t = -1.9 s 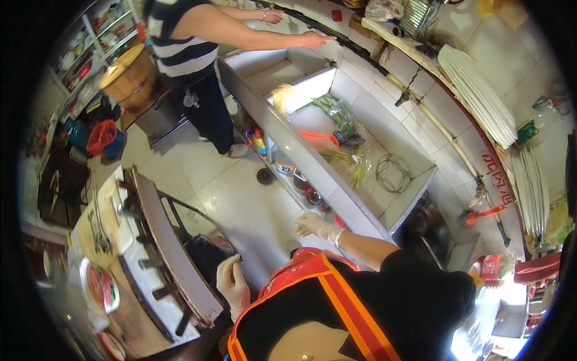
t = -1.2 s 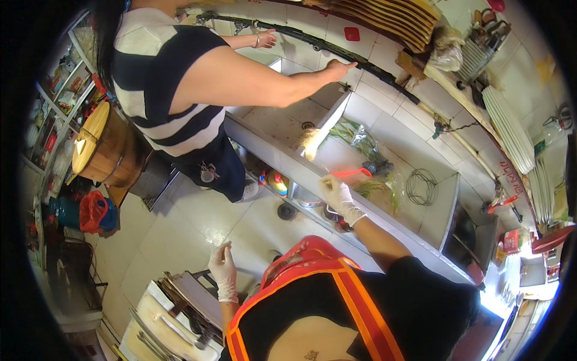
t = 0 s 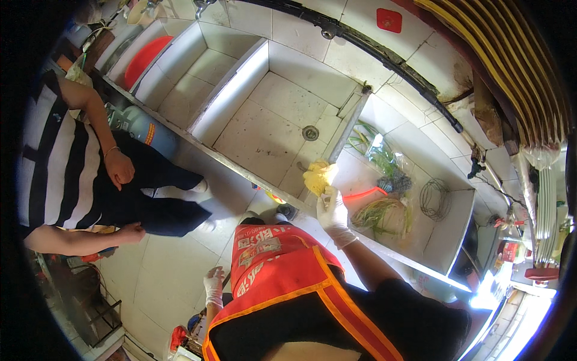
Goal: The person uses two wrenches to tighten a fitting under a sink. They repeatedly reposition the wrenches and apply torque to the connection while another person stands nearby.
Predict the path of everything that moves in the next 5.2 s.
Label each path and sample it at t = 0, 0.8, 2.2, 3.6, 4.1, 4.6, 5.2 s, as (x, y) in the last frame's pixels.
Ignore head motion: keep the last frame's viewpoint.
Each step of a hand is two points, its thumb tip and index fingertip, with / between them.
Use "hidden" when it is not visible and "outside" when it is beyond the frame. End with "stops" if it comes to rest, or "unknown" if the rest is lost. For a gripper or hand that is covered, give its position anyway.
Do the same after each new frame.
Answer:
larger steel open-end wrench: outside outside outside outside outside (206, 207) (330, 145)
smaller steel open-end wrench: outside outside outside outside (161, 360) (212, 213) (307, 59)
left hand: (220, 268)/(221, 267) (225, 270)/(228, 270) (156, 346)/(155, 344) outside outside/(163, 357) (214, 223)/(224, 221) (304, 62)/(303, 64)
right hand: (321, 199)/(328, 188) (322, 202)/(327, 191) (189, 225)/(182, 224) (168, 355)/(170, 358) outside (216, 236)/(220, 228) (318, 161)/(314, 160)

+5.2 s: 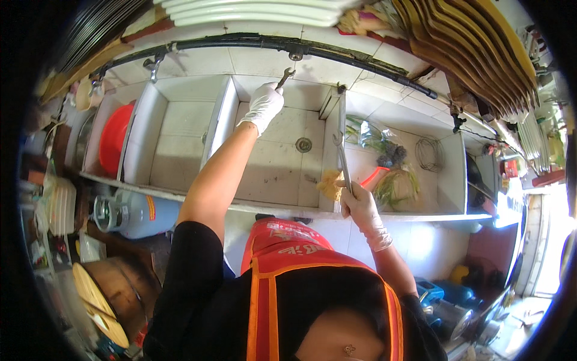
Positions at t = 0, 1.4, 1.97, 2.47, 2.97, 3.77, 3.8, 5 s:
larger steel open-end wrench: (344, 167) (310, 74) (311, 67) (303, 70) (294, 68) (293, 72) stops
smaller steel open-end wrench: (281, 83) (289, 70) (286, 69) (282, 70) (288, 69) (287, 71) (287, 71) (280, 63)
left hand: (280, 88)/(277, 89) (297, 75)/(298, 77) (294, 74)/(293, 77) (286, 77)/(284, 78) (295, 75)/(298, 78) (295, 79)/(295, 82) (294, 80)/(295, 83) (284, 70)/(283, 81)
right hand: (344, 189)/(337, 188) (321, 94)/(320, 101) (316, 81)/(325, 85) (310, 88)/(317, 89) (295, 79)/(294, 82) (293, 85)/(288, 87) (297, 90)/(292, 93) (298, 89)/(302, 83)

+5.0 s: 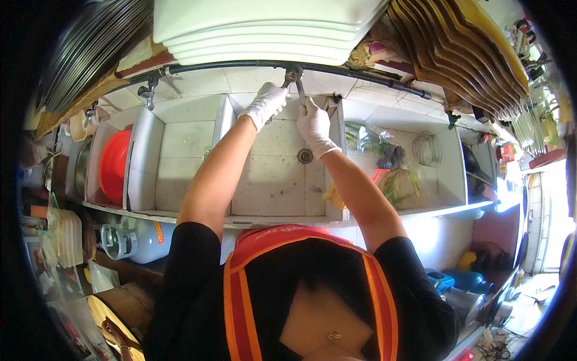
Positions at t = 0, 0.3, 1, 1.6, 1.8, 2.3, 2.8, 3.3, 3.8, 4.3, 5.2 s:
larger steel open-end wrench: (301, 95) (300, 95) (296, 97) (297, 101) (294, 103) (293, 97) (287, 103) (286, 104) (286, 105) (295, 101) (311, 95)
smaller steel open-end wrench: (284, 86) (279, 81) hidden hidden hidden hidden hidden hidden hidden hidden (241, 120)
left hand: (286, 89)/(287, 101) (275, 87)/(272, 90) (279, 84)/(276, 81) (286, 67)/(284, 59) (291, 68)/(289, 58) (285, 82)/(282, 84) (288, 80)/(282, 84) (289, 86)/(281, 97) (292, 84)/(291, 91) (298, 73)/(301, 80) (249, 122)/(251, 123)
right hand: (303, 108)/(305, 101) (303, 108)/(306, 100) (294, 108)/(294, 106) (296, 106)/(302, 95) (292, 108)/(296, 101) (292, 103)/(285, 113) (284, 104)/(274, 115) (286, 101)/(279, 111) (286, 99)/(278, 104) (288, 105)/(279, 111) (315, 95)/(320, 99)

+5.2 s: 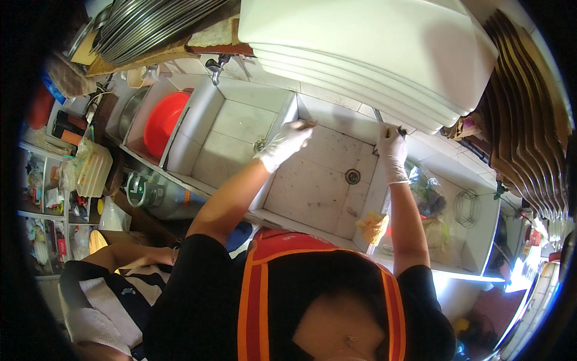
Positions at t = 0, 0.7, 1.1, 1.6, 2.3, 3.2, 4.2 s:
larger steel open-end wrench: (380, 123) (357, 113) (360, 121) (382, 136) (382, 125) (373, 116) hidden
smaller steel open-end wrench: (305, 125) (288, 154) (288, 154) (347, 115) (358, 111) (363, 107) hidden
left hand: (312, 131)/(314, 131) (295, 154)/(298, 159) (294, 152)/(297, 160) (354, 115)/(355, 118) (362, 106)/(365, 112) (368, 106)/(368, 112) (362, 104)/(363, 110)
right hand: (384, 124)/(386, 130) (355, 113)/(358, 122) (350, 127)/(346, 135) (378, 150)/(375, 158) (385, 138)/(389, 140) (369, 120)/(366, 131) (364, 121)/(370, 128)

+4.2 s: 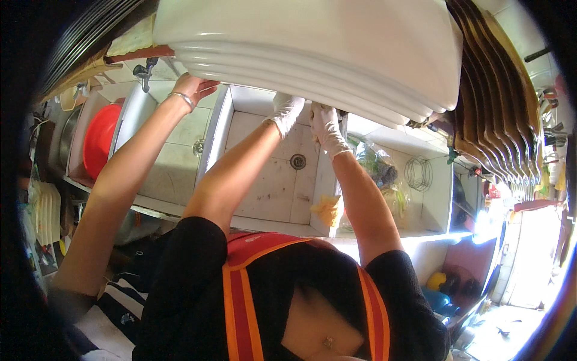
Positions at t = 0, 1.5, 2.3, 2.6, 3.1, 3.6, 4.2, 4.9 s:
left hand: (301, 88)/(303, 95) (301, 97)/(309, 111) (302, 96)/(304, 113) (297, 95)/(298, 110) (295, 101)/(306, 112) (301, 98)/(314, 106) (306, 100)/(321, 107) (299, 94)/(302, 113)
right hand: (304, 106)/(311, 111) (316, 99)/(310, 114) (312, 101)/(311, 114) (318, 103)/(314, 118) (324, 113)/(320, 124) (308, 110)/(310, 118) (305, 108)/(306, 120) (317, 110)/(312, 123)

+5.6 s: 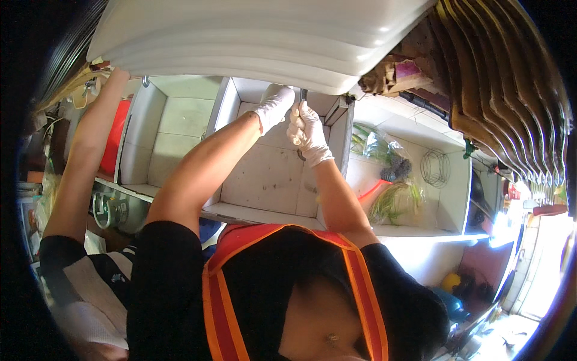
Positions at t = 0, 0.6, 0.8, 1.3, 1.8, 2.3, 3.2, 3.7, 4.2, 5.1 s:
left hand: (292, 80)/(291, 93) (291, 74)/(294, 91) (296, 79)/(294, 95) (295, 88)/(288, 100) (297, 86)/(295, 98) (292, 79)/(293, 96) (298, 84)/(303, 90) (293, 82)/(292, 99) (291, 79)/(292, 97) (297, 81)/(302, 102)
right hand: (305, 102)/(297, 114) (321, 98)/(323, 104) (314, 95)/(308, 99) (302, 99)/(309, 112) (300, 93)/(293, 107) (303, 95)/(300, 115) (299, 92)/(301, 109) (304, 94)/(302, 113) (304, 98)/(300, 118) (292, 92)/(283, 107)

